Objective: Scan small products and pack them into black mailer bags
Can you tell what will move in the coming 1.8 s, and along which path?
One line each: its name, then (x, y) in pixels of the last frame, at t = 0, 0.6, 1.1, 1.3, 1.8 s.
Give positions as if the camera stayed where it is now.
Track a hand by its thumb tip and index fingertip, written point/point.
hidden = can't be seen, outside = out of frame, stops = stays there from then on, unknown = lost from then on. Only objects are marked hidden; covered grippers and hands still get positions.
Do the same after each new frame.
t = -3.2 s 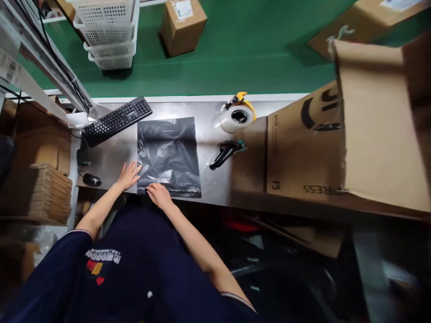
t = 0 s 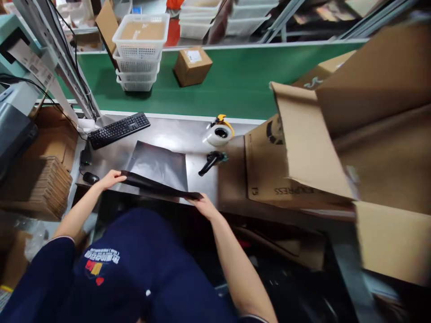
black mailer bag: (159, 172) (154, 182) (154, 183) (154, 184) (160, 183)
left hand: (129, 178)/(122, 183) (132, 164)/(130, 170) (131, 164)/(131, 167) (135, 165)/(130, 162) (141, 165)/(136, 153)
right hand: (183, 198)/(186, 200) (182, 173)/(182, 180) unknown

